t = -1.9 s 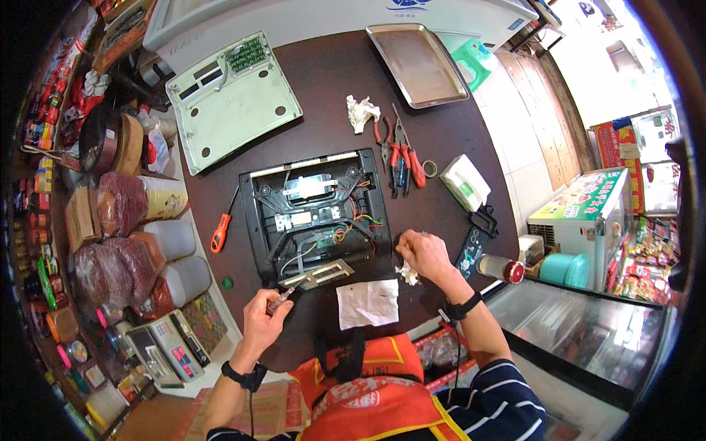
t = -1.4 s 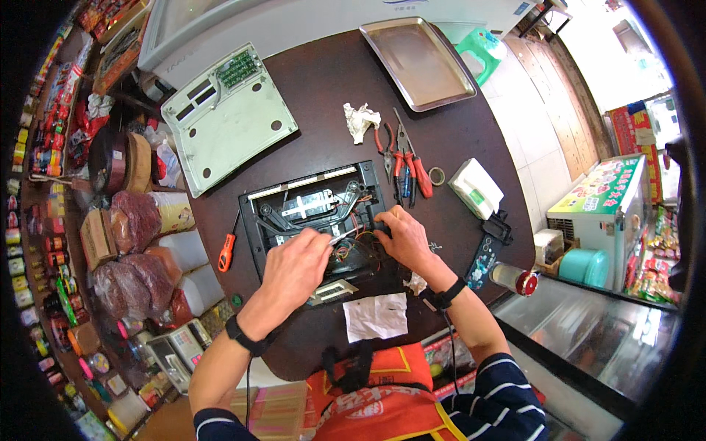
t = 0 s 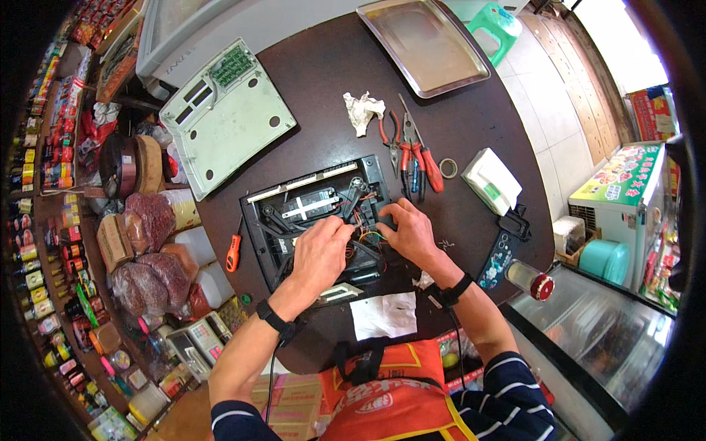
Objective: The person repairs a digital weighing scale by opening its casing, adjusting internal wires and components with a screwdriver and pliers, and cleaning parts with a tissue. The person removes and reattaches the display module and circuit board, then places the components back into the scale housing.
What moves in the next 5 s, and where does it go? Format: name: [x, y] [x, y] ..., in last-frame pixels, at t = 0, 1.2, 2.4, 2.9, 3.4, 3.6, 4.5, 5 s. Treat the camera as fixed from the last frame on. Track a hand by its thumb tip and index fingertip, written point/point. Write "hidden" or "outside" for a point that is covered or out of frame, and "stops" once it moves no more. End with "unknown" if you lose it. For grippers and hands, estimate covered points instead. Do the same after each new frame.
clear tester screwdriver with red cap: [346, 229] hidden [354, 233] [356, 238] [351, 250] [346, 263] [327, 265] [317, 224]
left hand: [347, 238]/[350, 230] [350, 240]/[357, 227] [353, 244]/[357, 238] [353, 253]/[361, 239] [342, 265]/[346, 253] [335, 276]/[338, 267] [318, 278]/[318, 269] [307, 239]/[305, 229]
right hand: [381, 226]/[385, 215] [382, 225]/[386, 213] [382, 225]/[387, 213] [386, 225]/[386, 211] [401, 230]/[404, 226] [421, 262]/[425, 259] [397, 222]/[401, 222] [405, 243]/[407, 235]

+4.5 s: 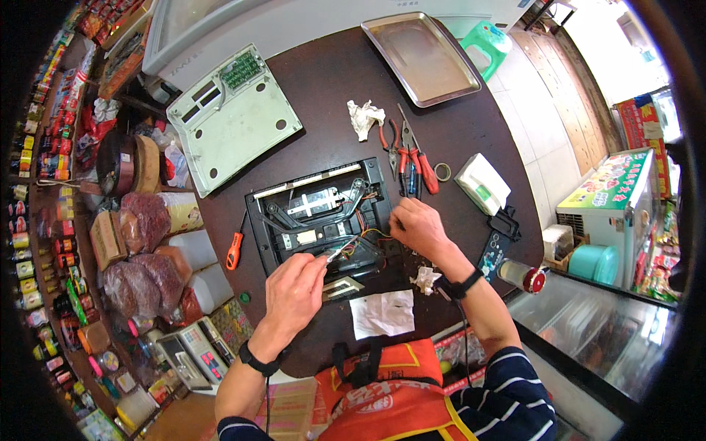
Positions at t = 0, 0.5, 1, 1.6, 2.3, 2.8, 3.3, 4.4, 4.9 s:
clear tester screwdriver with red cap: [332, 257] [324, 218] [344, 198] [293, 221] [325, 216] [334, 212] [322, 208] [335, 214] [336, 206]
left hand: [323, 270]/[324, 260] [314, 232]/[313, 221] [340, 205]/[342, 195] [289, 228]/[289, 219] [322, 223]/[321, 215] [331, 217]/[328, 212] [322, 211]/[319, 209] [330, 225]/[330, 224] [336, 221]/[334, 222]
right hand: [395, 222]/[399, 221] [403, 241]/[405, 234] [385, 215]/[387, 193] [387, 217]/[390, 191] [363, 227]/[370, 213] [363, 223]/[368, 210] [364, 223]/[365, 210] [380, 231]/[365, 205] [382, 225]/[375, 208]

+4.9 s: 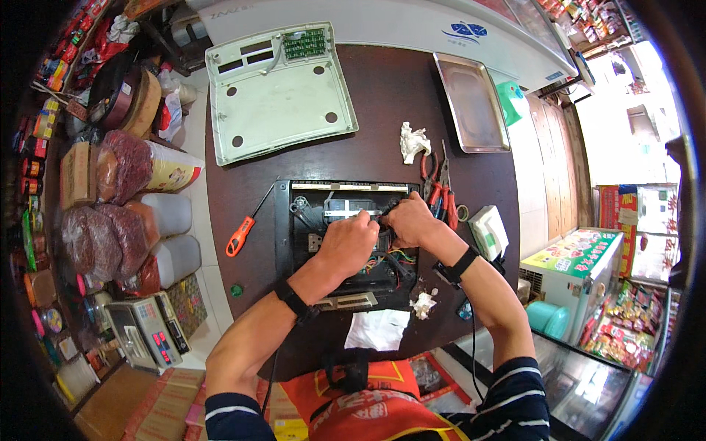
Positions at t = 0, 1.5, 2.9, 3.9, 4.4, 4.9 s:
clear tester screwdriver with red cap: [372, 219] [370, 272] [387, 195] [380, 196] [405, 190] [426, 271]
left hand: [367, 234]/[365, 234] [358, 286]/[360, 277] [378, 191]/[382, 193] [374, 195]/[377, 192] [397, 188]/[400, 184] [422, 268]/[425, 267]
right hand: [396, 246]/[393, 228] [428, 289]/[430, 285] [402, 227]/[399, 213] [402, 227]/[398, 211] [421, 219]/[421, 203] [438, 297]/[441, 285]

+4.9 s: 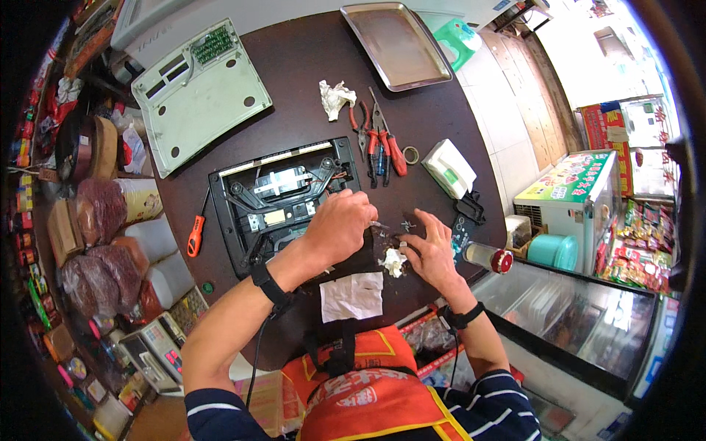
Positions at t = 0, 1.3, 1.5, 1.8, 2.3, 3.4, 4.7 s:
clear tester screwdriver with red cap: [373, 224] [325, 169] [318, 160] [315, 162] [309, 165] stops
left hand: [366, 222]/[370, 220] [306, 174]/[311, 171] [310, 173]/[310, 173] [315, 170]/[315, 171] [303, 166]/[307, 162] [298, 173]/[299, 167] [302, 173]/[303, 168]
right hand: [404, 250]/[404, 237] [360, 187]/[355, 175] [349, 184]/[347, 177] [347, 188]/[349, 182] [347, 186]/[339, 172] [348, 178]/[347, 168] [338, 176]/[338, 167]

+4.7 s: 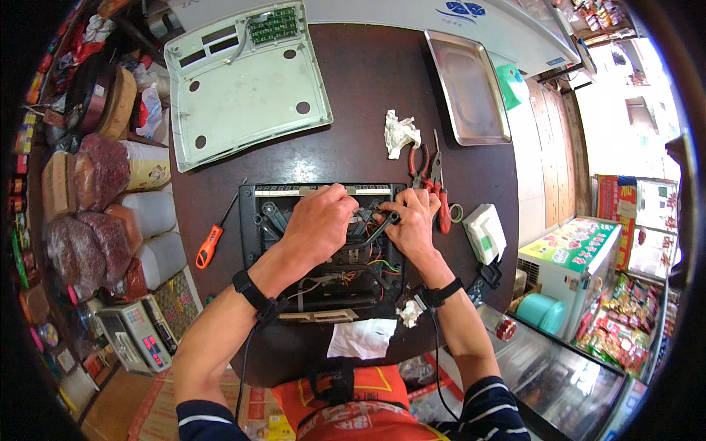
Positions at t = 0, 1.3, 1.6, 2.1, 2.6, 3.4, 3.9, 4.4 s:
clear tester screwdriver with red cap: [357, 211] [370, 297] [282, 301] [232, 228] [238, 221] [232, 224] [234, 225] [228, 233]
left hand: [351, 213]/[352, 207] [358, 304]/[361, 293] [270, 309]/[269, 298] [221, 237]/[218, 228] [229, 232]/[228, 222] [222, 236]/[221, 225] [222, 236]/[223, 227] [218, 242]/[217, 232]
right hand: [380, 217]/[384, 208] [414, 298]/[419, 297] [416, 295]/[419, 292] [322, 249]/[323, 239] [306, 226]/[312, 207] [310, 225]/[305, 208] [312, 223]/[305, 210] [308, 227]/[302, 206]

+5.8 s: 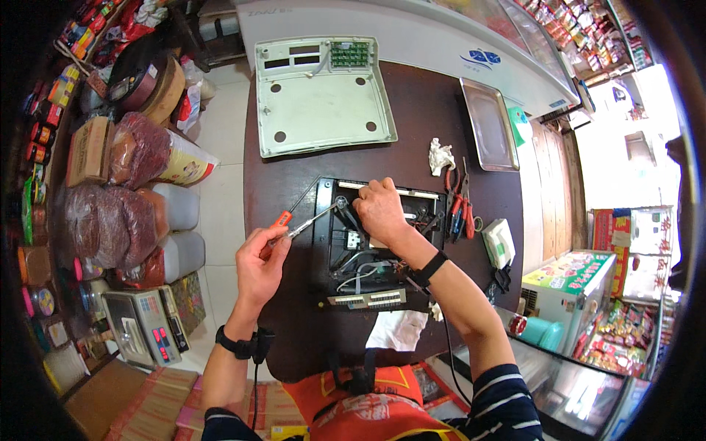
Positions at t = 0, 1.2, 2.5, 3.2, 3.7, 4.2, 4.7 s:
clear tester screwdriver with red cap: [298, 230] [295, 238] [342, 346] [371, 365] stops
white tissue sheet: [397, 330] [397, 330] [397, 332] [401, 335] [402, 330] [349, 344] [396, 320]
left hand: [286, 239]/[285, 230] [284, 246]/[283, 237] [320, 336]/[321, 331] [370, 346]/[364, 337] [402, 352]/[393, 348] [343, 337]/[339, 332] [373, 332]/[373, 325]
right hand: [360, 209]/[362, 211] [417, 245]/[420, 241] [416, 308]/[420, 303] [413, 329]/[417, 325] [408, 357]/[416, 329] [379, 347]/[378, 334] [404, 328]/[401, 322]

